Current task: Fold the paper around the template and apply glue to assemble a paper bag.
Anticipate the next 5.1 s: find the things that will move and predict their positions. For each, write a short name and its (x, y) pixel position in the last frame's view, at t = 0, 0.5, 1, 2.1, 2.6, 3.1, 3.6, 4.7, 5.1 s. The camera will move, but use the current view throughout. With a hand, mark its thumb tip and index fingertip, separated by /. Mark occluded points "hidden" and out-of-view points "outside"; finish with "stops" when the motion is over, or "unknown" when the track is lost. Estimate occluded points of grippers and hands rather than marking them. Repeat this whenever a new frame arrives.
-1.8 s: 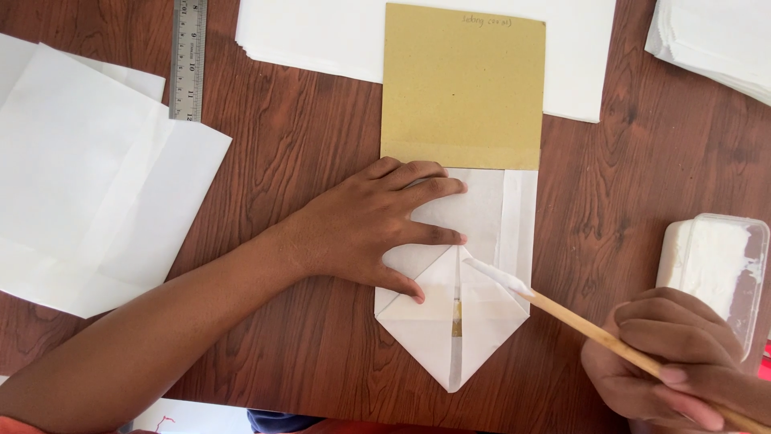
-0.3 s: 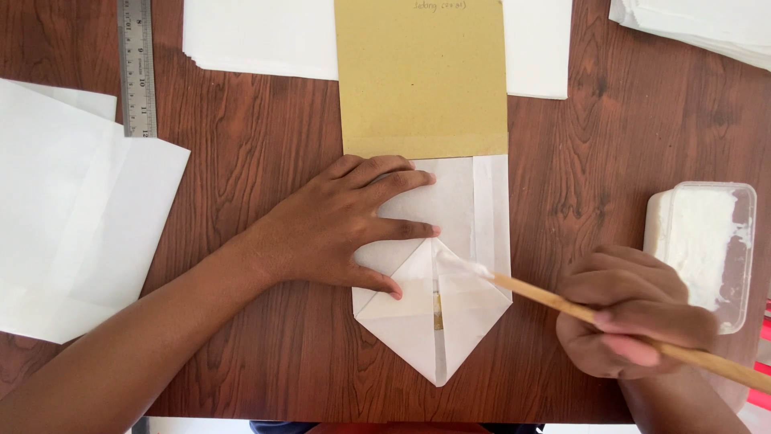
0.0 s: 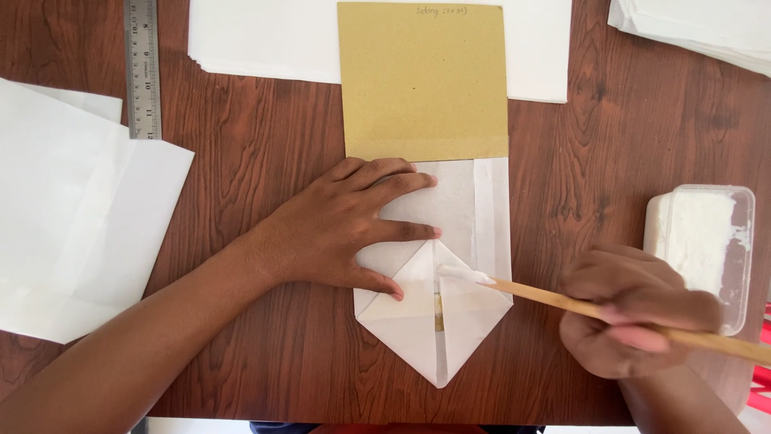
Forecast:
wooden glue brush: (605, 313) (607, 292) (609, 291) (617, 299) (615, 234) (662, 273) (754, 261) (693, 265) (693, 265)
white paper bag: (434, 264) (431, 266) (432, 266) (432, 262) (433, 259) (432, 258) (401, 287) (380, 288) (386, 285)
left hand: (403, 297)/(436, 234) (402, 300)/(431, 222) (401, 300)/(433, 222) (403, 292)/(434, 216) (396, 306)/(433, 215) (393, 302)/(433, 213) (387, 286)/(398, 249) (397, 267)/(386, 264) (368, 303)/(368, 277)
right hand: (656, 339)/(641, 312) (658, 294)/(650, 292) (597, 284)/(601, 282) (664, 316)/(645, 292) (589, 230)/(577, 234) (707, 276)/(686, 259) outside (388, 374)/(369, 331) (411, 337)/(384, 328)

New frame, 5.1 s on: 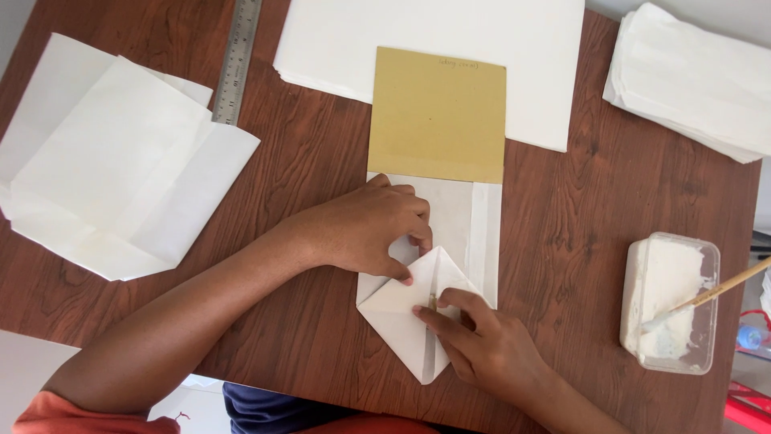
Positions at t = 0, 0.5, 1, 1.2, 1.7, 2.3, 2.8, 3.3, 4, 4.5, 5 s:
white paper bag: (430, 272) (435, 265) (436, 261) (436, 258) (440, 259) (442, 262) (441, 265) stops
left hand: (413, 285)/(415, 263) (405, 272)/(401, 271) (408, 268)/(414, 271) (410, 267)/(415, 270) (417, 279)/(424, 271) (453, 270)/(436, 269) (455, 263)/(456, 259) (453, 251)/(440, 251) (452, 253)/(442, 254) (455, 258)/(444, 256) (452, 269)/(450, 268)
right hand: (445, 326)/(423, 311) (463, 280)/(469, 270) (461, 279)/(461, 266) (464, 276)/(464, 271) (461, 283)/(455, 278) (461, 277)/(462, 264) (462, 272)/(463, 257) (426, 320)/(427, 289) (454, 303)/(451, 301) (434, 324)/(427, 295) (417, 348)/(429, 296)

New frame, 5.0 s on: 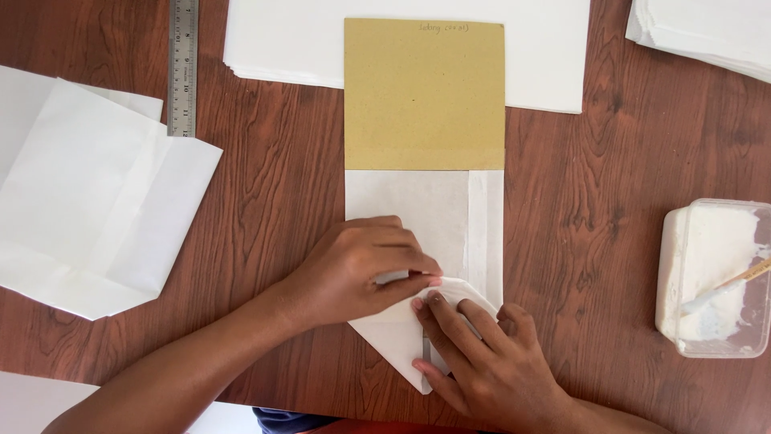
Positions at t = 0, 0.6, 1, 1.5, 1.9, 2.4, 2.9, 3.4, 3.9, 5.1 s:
white paper bag: (424, 271) (419, 275) (422, 273) (426, 272) (427, 273) (428, 272) (430, 268) (429, 261) (429, 261) (441, 260)
yellow cardboard template: (424, 95) (421, 99) (423, 95) (430, 94) (430, 94) (429, 93) (430, 88) (437, 81) (433, 84) (460, 94)
left hand: (438, 279)/(436, 278) (393, 290)/(392, 289) (389, 283)/(390, 291) (398, 284)/(392, 298) (396, 281)/(384, 307) (400, 294)/(397, 290) (406, 308)/(383, 301) (436, 309)/(395, 297) (427, 303)/(400, 289) (389, 390)/(363, 343)
right hand: (413, 359)/(421, 303) (446, 334)/(426, 316) (449, 318)/(449, 299) (451, 315)/(444, 301) (449, 312)/(440, 316) (448, 322)/(432, 320) (444, 317)/(429, 318) (442, 313)/(439, 309) (459, 277)/(480, 243) outside

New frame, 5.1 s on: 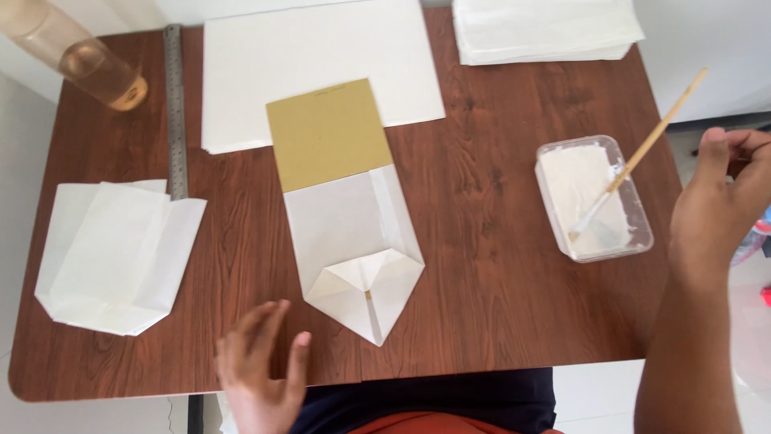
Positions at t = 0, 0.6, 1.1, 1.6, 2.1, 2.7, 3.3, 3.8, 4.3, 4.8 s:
wooden glue brush: (637, 157) (629, 135) (633, 197) (726, 206) (503, 324) (476, 332) (501, 329) (475, 322) (492, 338) (517, 331)
white paper bag: (354, 251) (354, 251) (357, 247) (350, 199) (364, 210) stops
yellow cardboard template: (329, 135) (329, 135) (327, 111) (317, 89) (316, 96) (325, 105) stops
left hand: (308, 334)/(282, 301) (345, 208)/(286, 166) (356, 201)/(263, 143) (337, 188)/(318, 142) (375, 240)/(375, 183) stops
right hand: (706, 134)/(711, 141) (635, 114)/(638, 133) (698, 128)/(680, 155) outside (553, 343)/(528, 332) (517, 342)/(517, 343) (543, 332)/(557, 349) (524, 335)/(524, 335) (538, 343)/(536, 357) (582, 344)/(555, 347)

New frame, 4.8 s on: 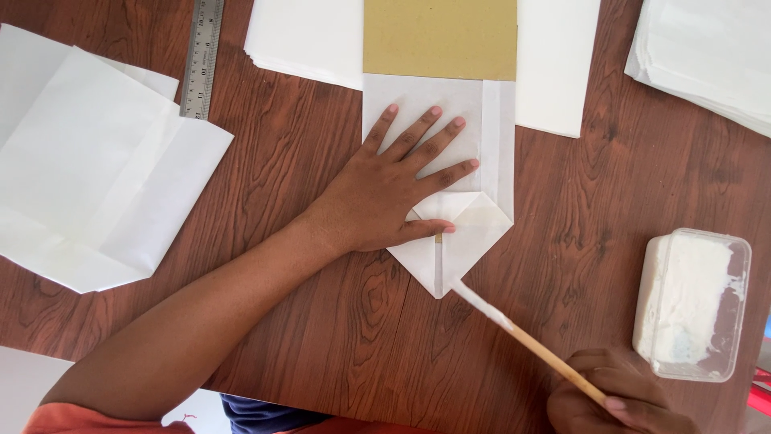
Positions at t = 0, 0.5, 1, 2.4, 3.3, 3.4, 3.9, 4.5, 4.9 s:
wooden glue brush: (551, 359) (548, 364) (561, 354) (595, 368) outside outside (700, 244) stops
white paper bag: (438, 181) (441, 182) (441, 183) (446, 182) (475, 189) (487, 193) (459, 203) (439, 233) (444, 245)
yellow cardboard template: (440, 34) (440, 34) (440, 34) (440, 34) (440, 34) (440, 34) (462, 21) (433, 64) (458, 91)
left hand: (454, 230)/(476, 160) (455, 229)/(479, 161) (456, 232)/(479, 163) (463, 226)/(486, 161) (464, 264)/(505, 157) (476, 236)/(502, 161) (414, 335)/(446, 220) (410, 356)/(417, 309) (415, 334)/(403, 326)
right hand: (617, 399)/(583, 387) (630, 412)/(598, 396) (636, 425)/(604, 386) (648, 409)/(594, 366) outside outside outside (462, 371)/(473, 309) (455, 339)/(464, 332)

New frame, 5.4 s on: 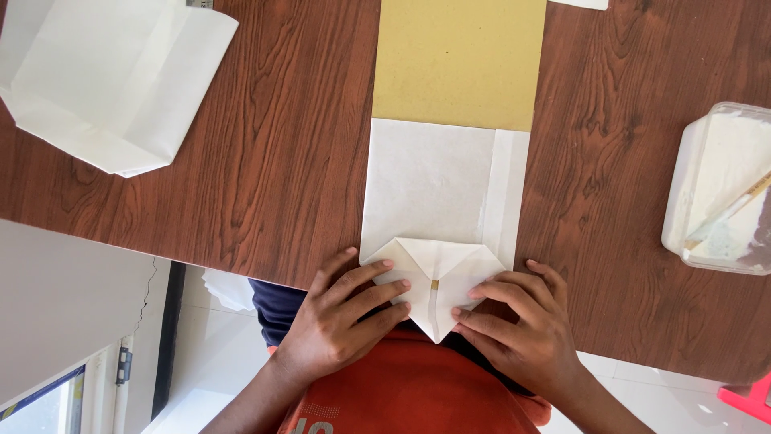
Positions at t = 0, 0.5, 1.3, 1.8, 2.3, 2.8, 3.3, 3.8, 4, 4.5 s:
left hand: (403, 302)/(405, 309) (402, 307)/(399, 306) (424, 330)/(404, 308) (399, 304)/(408, 309) (428, 317)/(410, 311) (417, 296)/(414, 299) (427, 277)/(415, 289) (424, 272)/(407, 287) (428, 271)/(409, 267) (429, 267)/(418, 238)
right hand: (453, 317)/(460, 318) (463, 311)/(469, 312) (479, 318)/(484, 318) (478, 322)/(484, 328) (458, 310)/(465, 310) (459, 309)/(470, 305) (454, 293)/(465, 298) (450, 285)/(464, 287) (448, 285)/(488, 294) (446, 275)/(491, 251)

